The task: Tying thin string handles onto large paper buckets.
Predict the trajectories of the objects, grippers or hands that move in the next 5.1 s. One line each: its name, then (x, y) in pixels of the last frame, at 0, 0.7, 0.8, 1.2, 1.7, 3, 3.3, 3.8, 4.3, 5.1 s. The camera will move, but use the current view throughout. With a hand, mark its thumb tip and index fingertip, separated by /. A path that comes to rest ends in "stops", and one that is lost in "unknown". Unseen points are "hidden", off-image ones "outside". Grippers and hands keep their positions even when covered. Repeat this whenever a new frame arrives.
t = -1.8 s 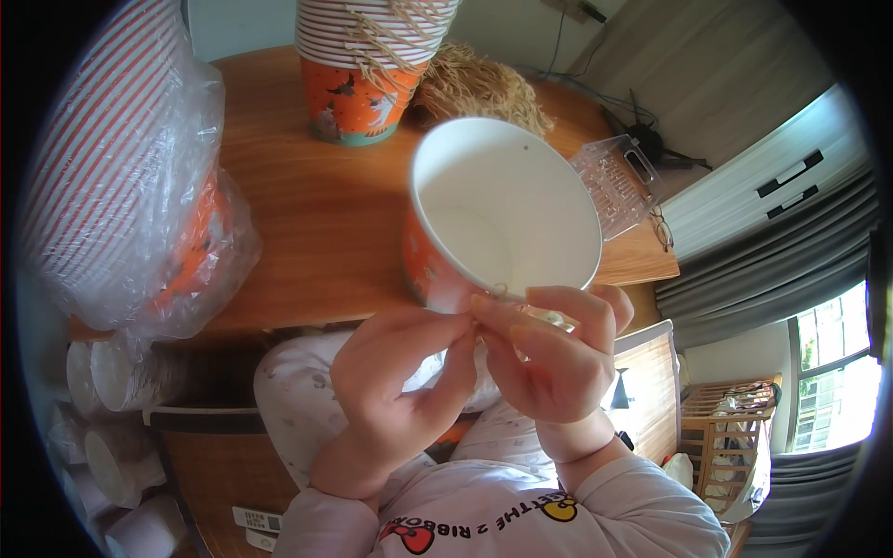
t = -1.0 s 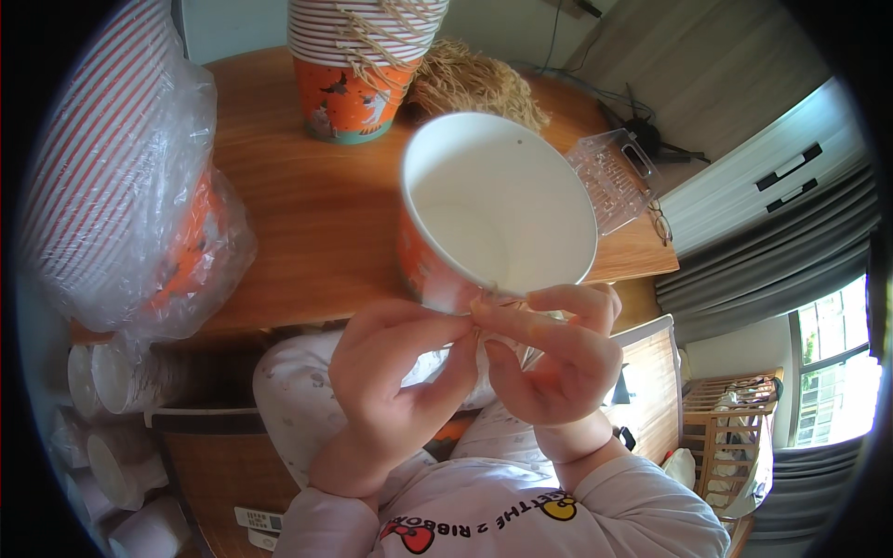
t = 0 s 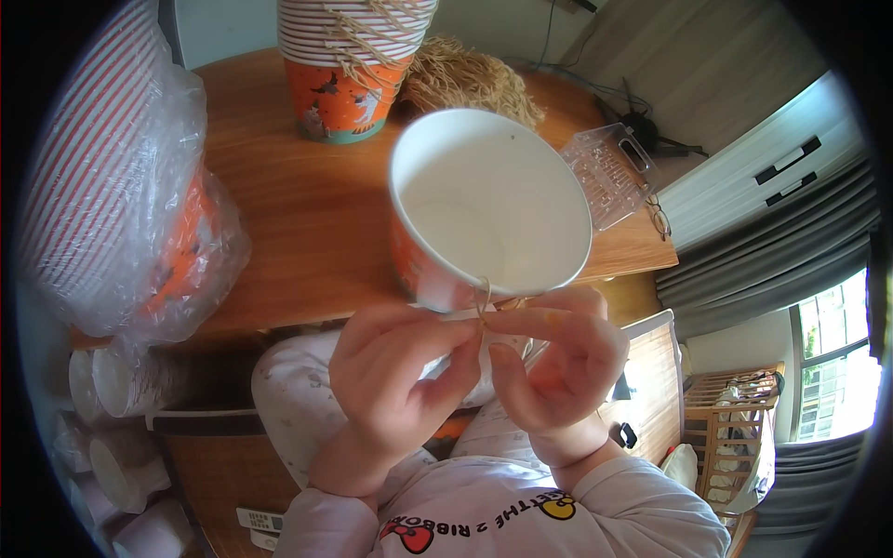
left hand: (462, 341)/(463, 328) (468, 331)/(462, 323) (454, 325)/(448, 324) (470, 327)/(478, 310) (473, 338)/(472, 319) (470, 330)/(472, 316) (468, 330)/(467, 318) (472, 332)/(467, 321) (473, 333)/(469, 319) (475, 339)/(469, 328)
right hand: (490, 348)/(503, 318) (495, 342)/(558, 313) (497, 342)/(566, 309) (500, 336)/(559, 297) (504, 341)/(567, 303) (494, 341)/(556, 301) (480, 347)/(551, 319) (484, 338)/(540, 317) (489, 338)/(545, 321) (490, 336)/(507, 317)

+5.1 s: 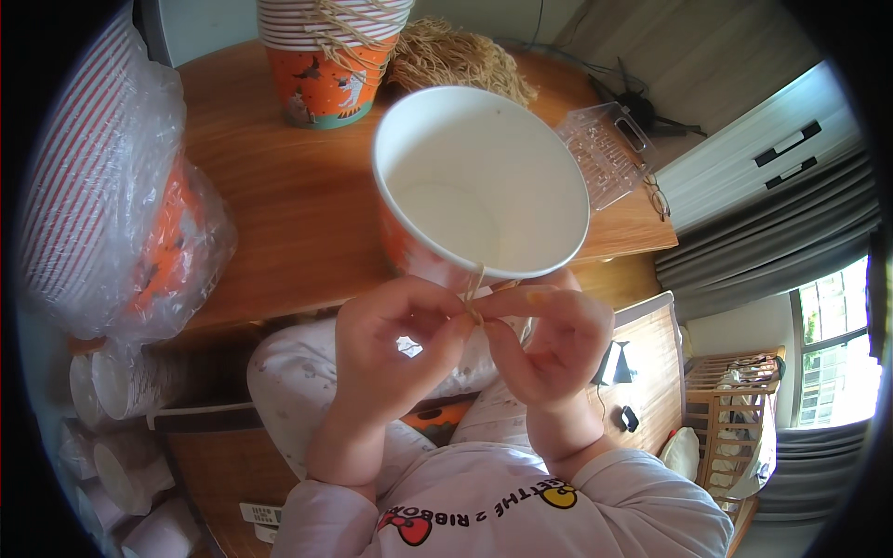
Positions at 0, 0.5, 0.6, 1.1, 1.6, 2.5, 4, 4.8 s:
left hand: (467, 323)/(461, 313) (467, 324)/(459, 314) (462, 322)/(455, 312) (465, 326)/(457, 316) (465, 327)/(456, 317) (468, 336)/(460, 326) (468, 310)/(471, 297) (462, 307)/(460, 291)
right hand: (483, 320)/(499, 300) (485, 319)/(514, 297) (484, 322)/(523, 295) (483, 324)/(499, 304) (482, 321)/(543, 291) (481, 323)/(556, 313) (480, 342)/(535, 293) (480, 342)/(532, 300)

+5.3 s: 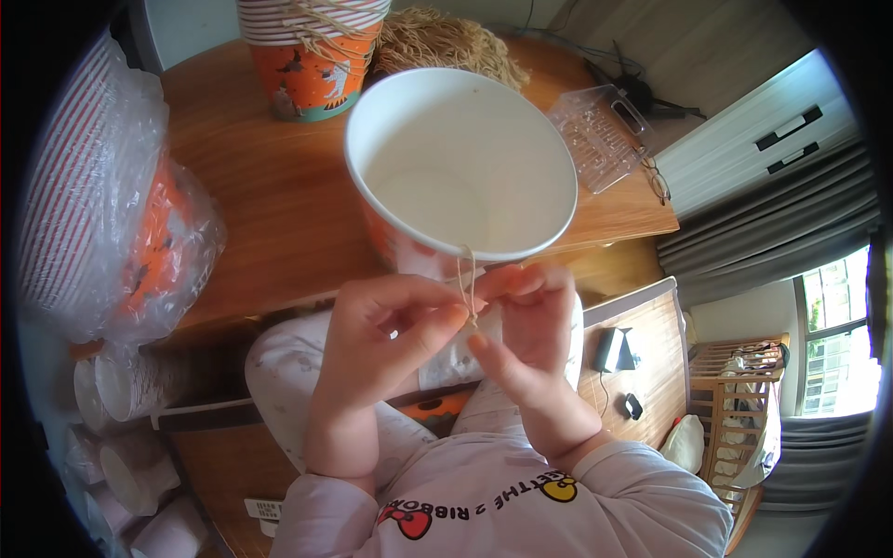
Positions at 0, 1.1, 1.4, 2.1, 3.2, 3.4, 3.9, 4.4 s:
orange paper bucket: (459, 172) (460, 174) (459, 176) (485, 178) (474, 183) (490, 169) (569, 356) (635, 218)
thin tan string: (470, 300) (480, 279) (476, 281) (470, 291) (467, 381) (509, 441) (651, 352) (618, 250)
left hand: (456, 313)/(464, 305) (448, 288)/(460, 279) (448, 290)/(462, 287) (455, 266)/(467, 280) (454, 292)/(300, 237) (478, 272)/(342, 180) (419, 226)/(392, 168) (452, 287)/(458, 296)
right hand: (467, 337)/(519, 281) (462, 316)/(512, 309) (467, 302)/(501, 315) (467, 314)/(519, 297) (507, 473)/(491, 472) (566, 511)/(546, 516) (690, 334)/(654, 356) (621, 351)/(627, 346)

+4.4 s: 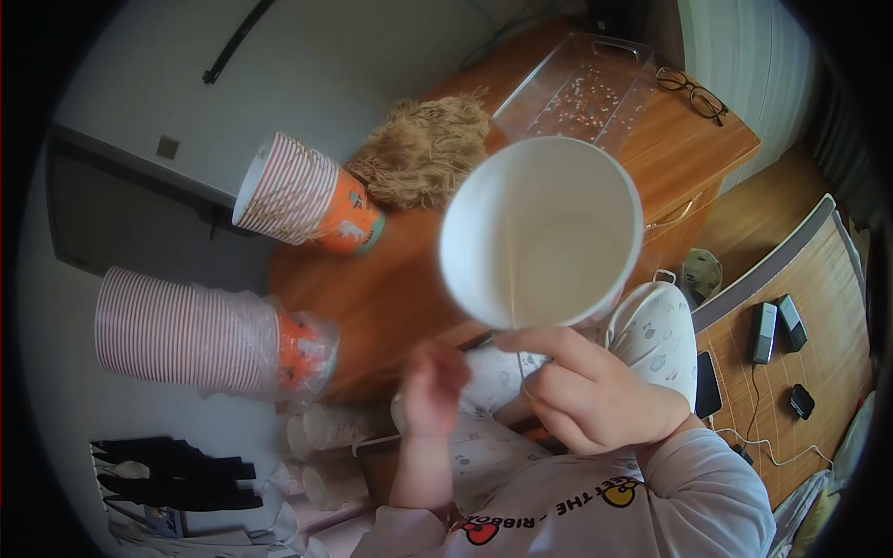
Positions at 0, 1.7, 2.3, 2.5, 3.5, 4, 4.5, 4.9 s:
orange paper bucket: (540, 237) (532, 227) (535, 227) (539, 226) (533, 226) (505, 238) (399, 290) (383, 298)
thin tan string: (512, 293) (592, 224) (594, 223) (600, 220) (577, 212) (544, 213) (373, 236) (420, 291)
left hand: (413, 358)/(440, 357) (538, 372)/(562, 369) (556, 365)/(549, 362) (543, 341)/(534, 343) (552, 326)/(541, 329) (531, 327)/(517, 338) (451, 361)/(427, 361) (452, 372)/(440, 358)
right hand: (537, 402)/(539, 398) (544, 388)/(561, 339) (562, 399)/(581, 313) (635, 380)/(650, 272) (541, 342)/(541, 297) (513, 336)/(502, 319) (423, 369)/(392, 358) (424, 357)/(398, 360)

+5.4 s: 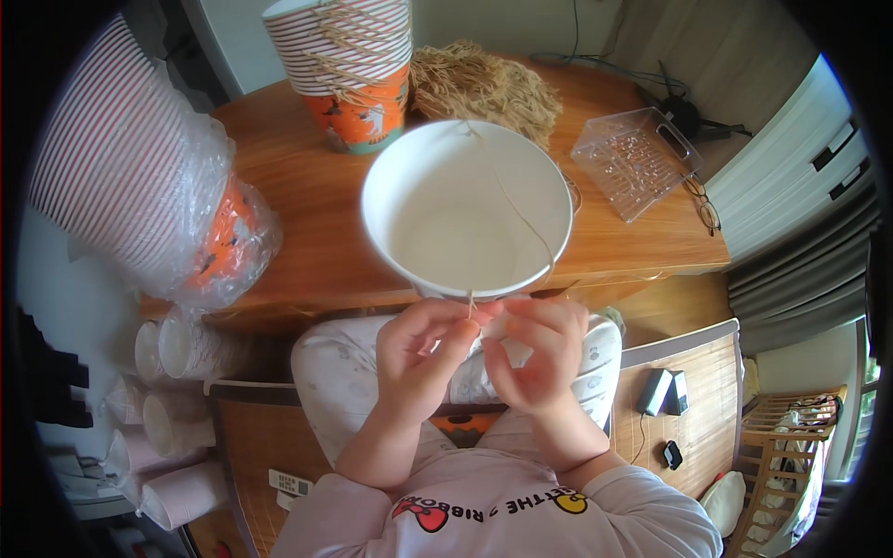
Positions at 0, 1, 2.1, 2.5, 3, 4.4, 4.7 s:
thin tan string: (533, 232) (528, 236) (519, 225) (498, 218) (494, 219) (492, 225) (500, 229)
left hand: (469, 325)/(478, 311) (463, 314)/(467, 302) (461, 318)/(456, 299) (448, 311)/(436, 293) (443, 307)/(430, 292) (436, 315)/(429, 309) (443, 314)/(444, 309)
right hand: (487, 342)/(508, 326) (473, 353)/(506, 325) (478, 323)/(487, 310) (463, 306)/(467, 288) (457, 309)/(452, 294) (461, 306)/(460, 304) (479, 306)/(525, 326)

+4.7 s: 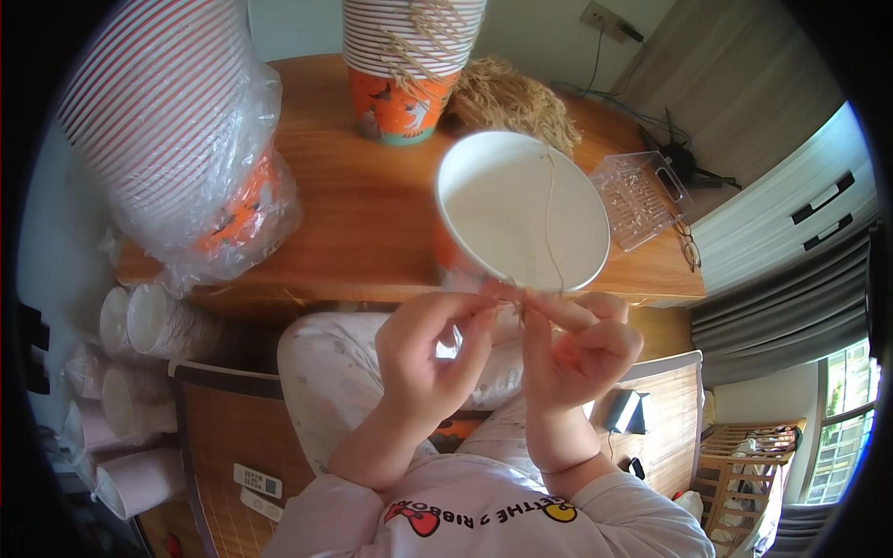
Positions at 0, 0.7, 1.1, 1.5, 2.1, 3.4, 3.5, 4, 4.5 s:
orange paper bucket: (519, 216) (507, 220) (503, 221) (498, 217) (497, 214) (712, 115) (720, 31) outside (427, 8)
thin tan string: (548, 240) (557, 259) (555, 259) (543, 259) (527, 248) (649, 66) (656, 54) hidden hidden
left hand: (483, 312)/(483, 307) (494, 320)/(498, 309) (493, 315)/(491, 313) (481, 319)/(484, 312) (452, 289)/(448, 300) (641, 111)/(658, 68) outside outside outside
right hand: (517, 307)/(565, 327) (503, 323)/(553, 324) (504, 336)/(533, 349) (505, 339)/(510, 337) (498, 349)/(539, 352) (583, 300)/(576, 283) (576, 290)/(574, 285) (573, 290)/(572, 294) (572, 287)/(569, 291)

